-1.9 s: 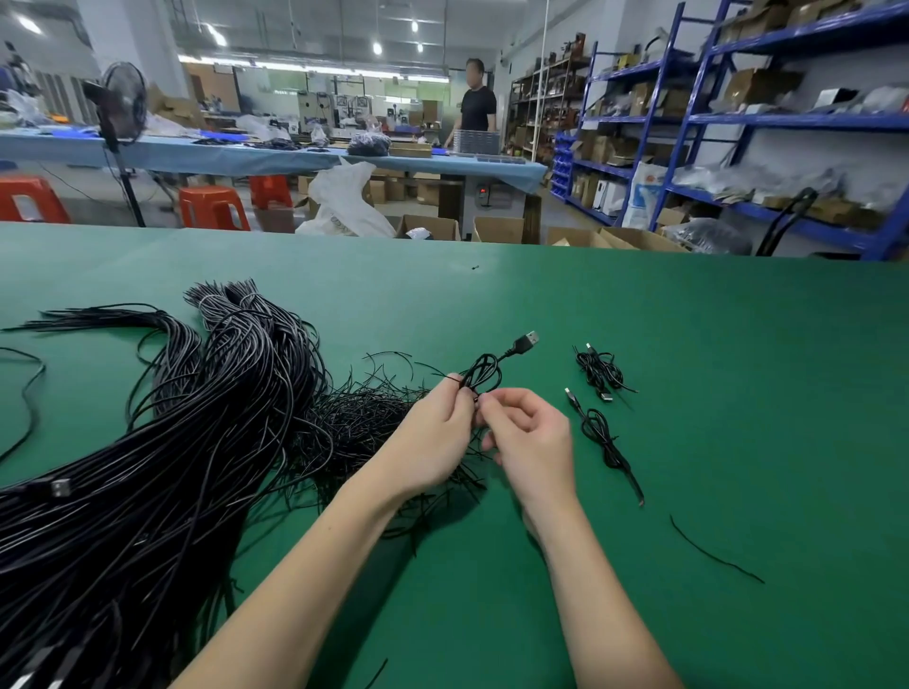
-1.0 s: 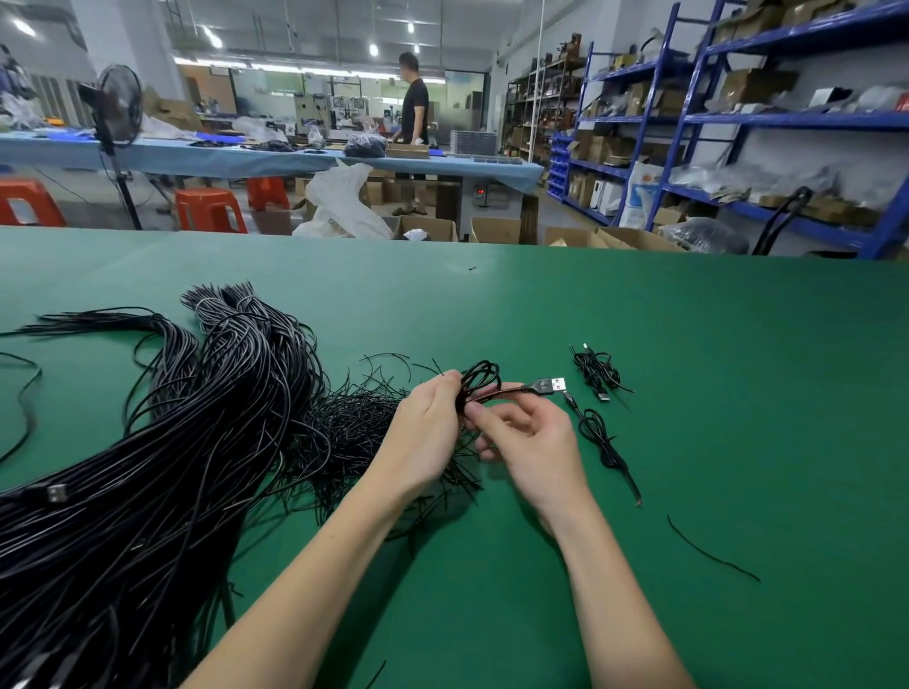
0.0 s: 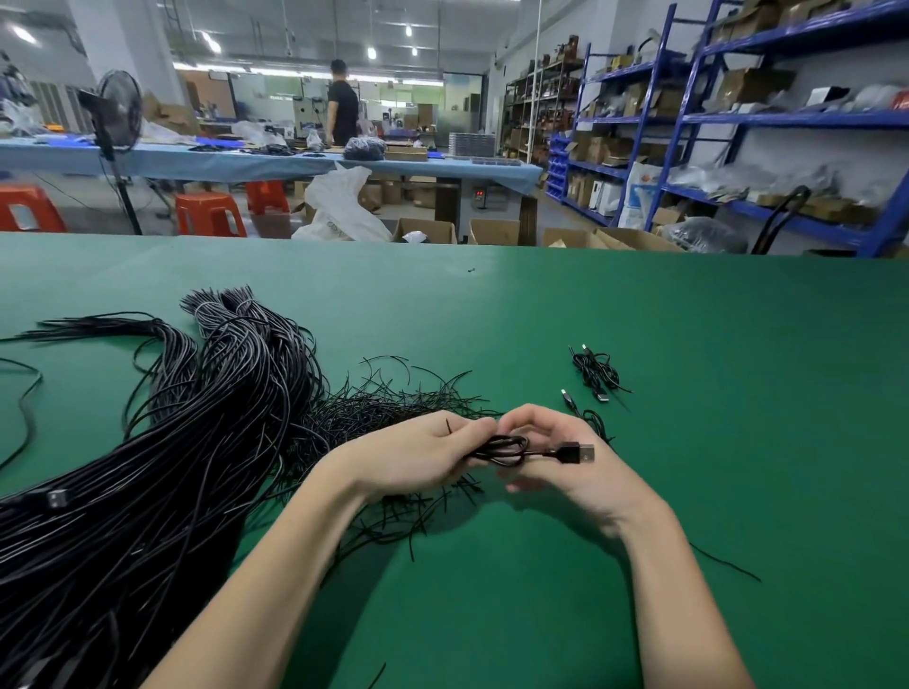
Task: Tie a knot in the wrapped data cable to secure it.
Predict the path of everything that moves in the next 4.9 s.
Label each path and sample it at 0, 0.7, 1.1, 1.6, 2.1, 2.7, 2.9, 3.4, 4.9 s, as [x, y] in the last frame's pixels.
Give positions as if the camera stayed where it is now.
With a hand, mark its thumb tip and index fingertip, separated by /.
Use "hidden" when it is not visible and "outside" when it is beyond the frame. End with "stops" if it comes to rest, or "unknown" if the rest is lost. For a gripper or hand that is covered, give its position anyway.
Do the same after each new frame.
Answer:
black USB data cable: [494, 449] [473, 386] [484, 385] [496, 388] [512, 397] [508, 472] [519, 522] [485, 380] [474, 372]
left hand: [499, 418]/[469, 466] [447, 377]/[462, 420] [469, 366]/[505, 404] [484, 364]/[466, 413] [515, 381]/[504, 424] [521, 453]/[489, 504] [515, 500]/[501, 558] [491, 384]/[473, 399] [474, 370]/[478, 369]
right hand: [495, 473]/[497, 439] [457, 416]/[468, 400] [481, 418]/[481, 395] [486, 424]/[480, 422] [517, 401]/[505, 396] [509, 446]/[514, 450] [500, 488]/[500, 485] [494, 379]/[492, 384] [488, 380]/[482, 378]

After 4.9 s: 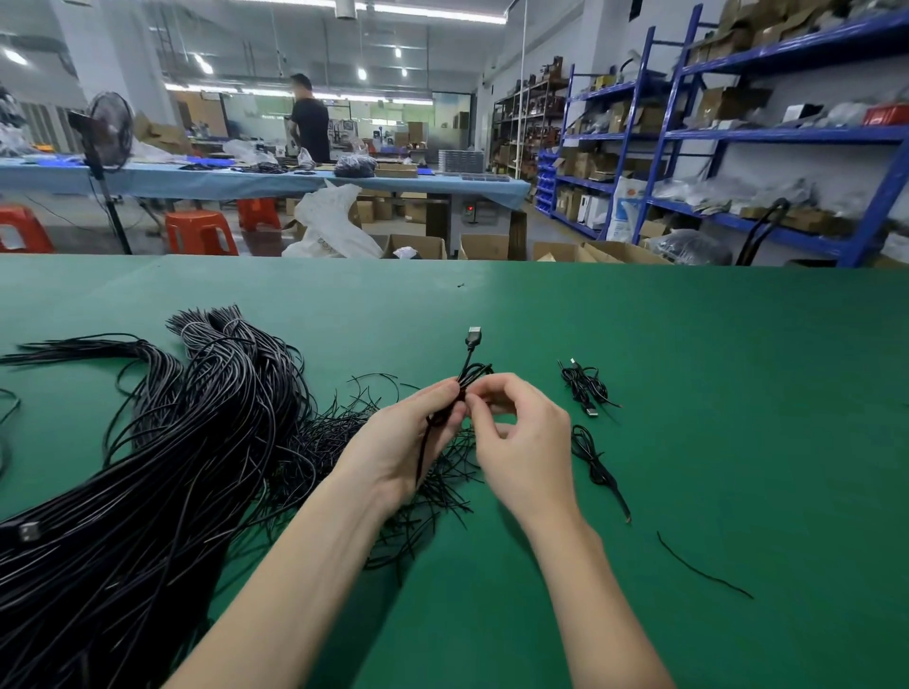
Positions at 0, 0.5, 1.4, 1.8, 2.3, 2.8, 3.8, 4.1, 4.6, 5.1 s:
black USB data cable: [460, 391] [460, 379] [470, 378] [483, 378] [497, 400] [477, 394] [470, 394] [452, 388] [465, 388] [470, 390]
left hand: [460, 389]/[464, 388] [457, 382]/[453, 382] [467, 388]/[463, 379] [475, 392]/[469, 383] [489, 412]/[484, 406] [470, 405]/[462, 407] [467, 409]/[455, 399] [457, 394]/[444, 387] [462, 403]/[449, 399] [464, 404]/[452, 401]
right hand: [475, 399]/[468, 398] [484, 384]/[483, 382] [481, 386]/[472, 386] [481, 401]/[477, 396] [480, 434]/[474, 423] [470, 414]/[475, 419] [464, 419]/[464, 417] [467, 394]/[466, 390] [475, 389]/[467, 403] [460, 415]/[462, 419]

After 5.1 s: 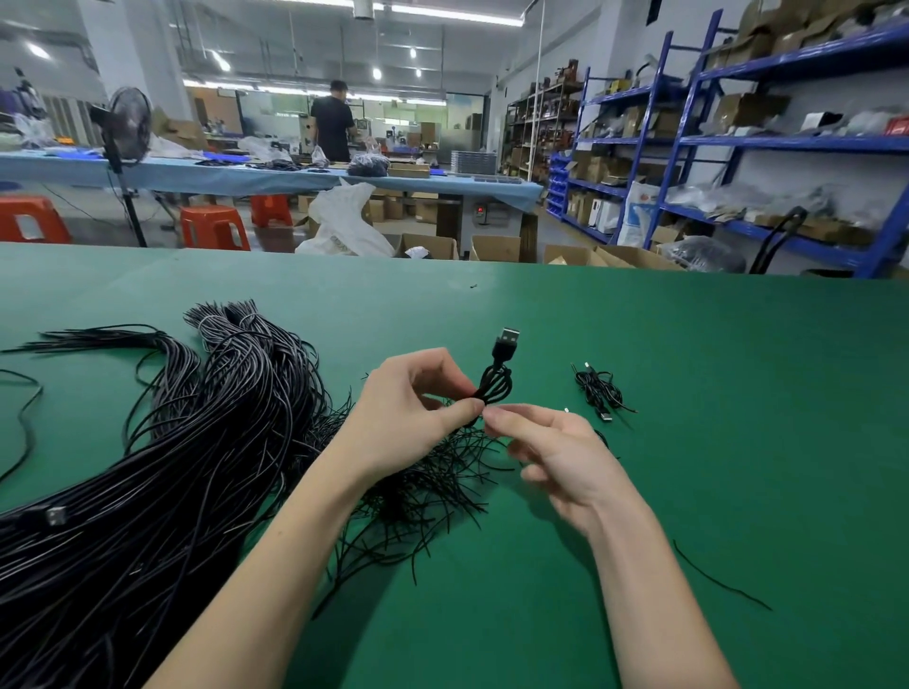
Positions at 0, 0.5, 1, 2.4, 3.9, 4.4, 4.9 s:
black USB data cable: [489, 391] [464, 383] [472, 382] [483, 403] [474, 390] [479, 397] [458, 403]
left hand: [483, 404]/[472, 401] [464, 395]/[445, 390] [471, 396]/[456, 394] [481, 415]/[469, 410] [478, 404]/[467, 393] [482, 410]/[468, 401] [460, 409]/[461, 406]
right hand: [479, 415]/[479, 420] [473, 407]/[477, 413] [475, 397]/[464, 424] [480, 426]/[488, 426] [494, 385]/[488, 402] [488, 421]/[485, 429] [473, 402]/[476, 408]

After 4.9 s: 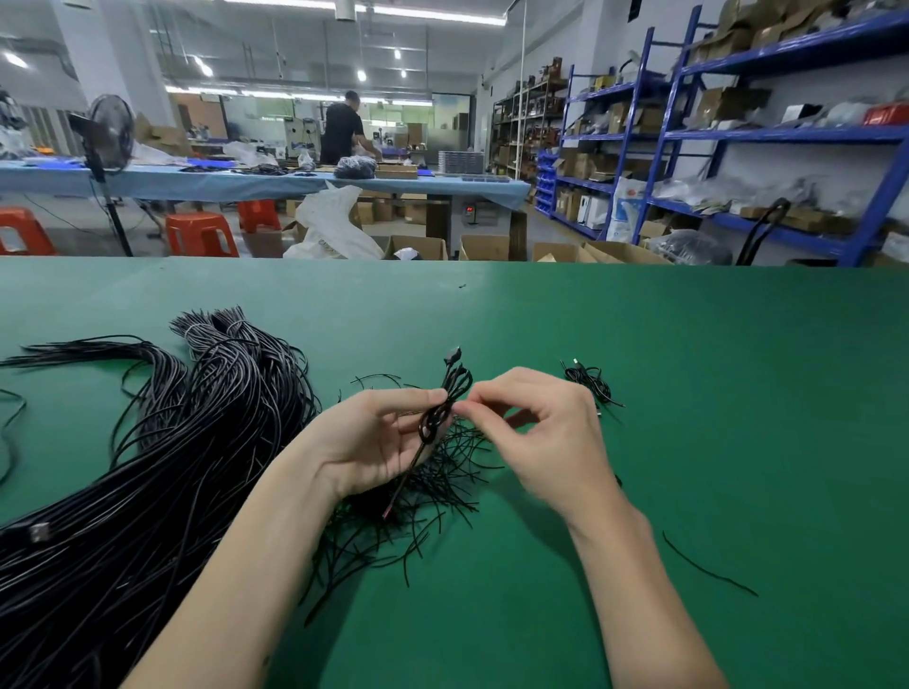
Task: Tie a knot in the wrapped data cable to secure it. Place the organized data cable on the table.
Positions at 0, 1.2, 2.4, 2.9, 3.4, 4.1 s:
black USB data cable: [445, 403] [457, 402] [501, 427] [533, 396] [563, 376] [560, 386]
left hand: [446, 409]/[448, 406] [462, 410]/[462, 408] [442, 400]/[442, 401] [459, 426]/[457, 421] [459, 428]/[458, 421] [451, 430]/[447, 420]
right hand: [459, 402]/[462, 408] [478, 395]/[480, 410] [500, 421]/[503, 407] [533, 387]/[541, 370] [555, 405]/[564, 405] [465, 418]/[463, 407]

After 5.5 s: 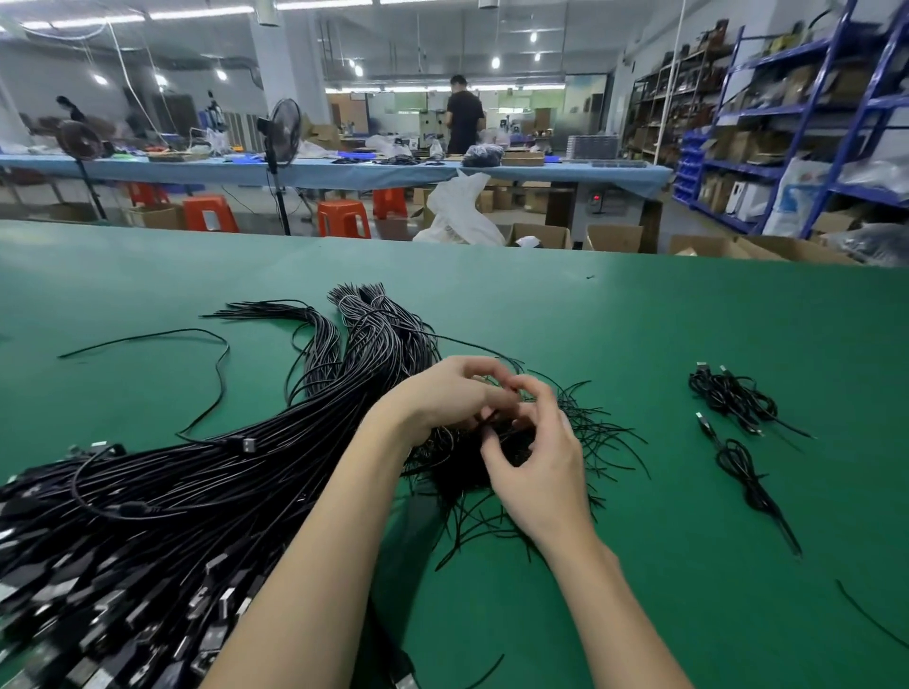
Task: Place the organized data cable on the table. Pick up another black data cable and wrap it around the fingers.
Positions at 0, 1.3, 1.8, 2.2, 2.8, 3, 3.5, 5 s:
black USB data cable: [490, 405] [551, 371] [577, 393] [573, 393] [534, 405] [527, 414] [534, 417] [576, 396]
left hand: [512, 403]/[511, 397] [549, 401]/[542, 409] [574, 424]/[580, 467] [596, 398]/[595, 434] [519, 321]/[554, 337] [521, 318]/[551, 343] [521, 313]/[582, 347] [588, 317]/[633, 347]
right hand: [485, 430]/[505, 383] [620, 387]/[616, 391] [640, 393]/[631, 366] [636, 395]/[625, 372] [545, 428]/[530, 412] [534, 431]/[519, 415] [548, 435]/[537, 467] [565, 417]/[553, 454]

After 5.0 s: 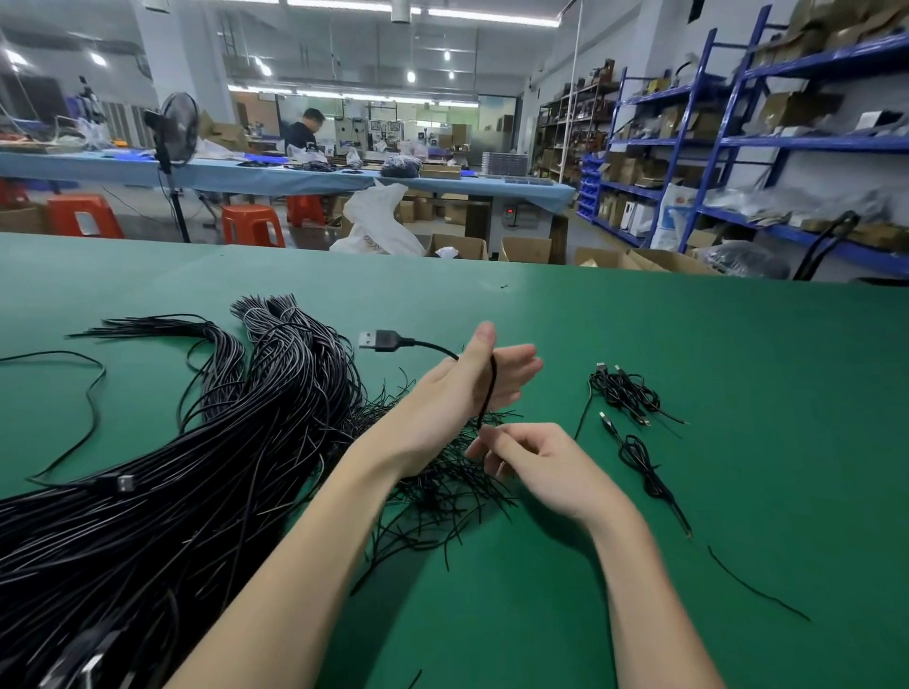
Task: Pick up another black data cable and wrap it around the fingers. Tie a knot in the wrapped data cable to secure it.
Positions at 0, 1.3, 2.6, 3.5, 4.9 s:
black USB data cable: [486, 402] [469, 411] [491, 383] [512, 413] [517, 445]
left hand: [492, 327]/[536, 353] [491, 345]/[541, 426] [504, 358]/[519, 390] [536, 417]/[508, 436] [532, 412]/[517, 417]
right hand: [477, 423]/[467, 460] [474, 446]/[487, 472] [491, 400]/[494, 409] [507, 378]/[489, 398] [524, 398]/[513, 411]

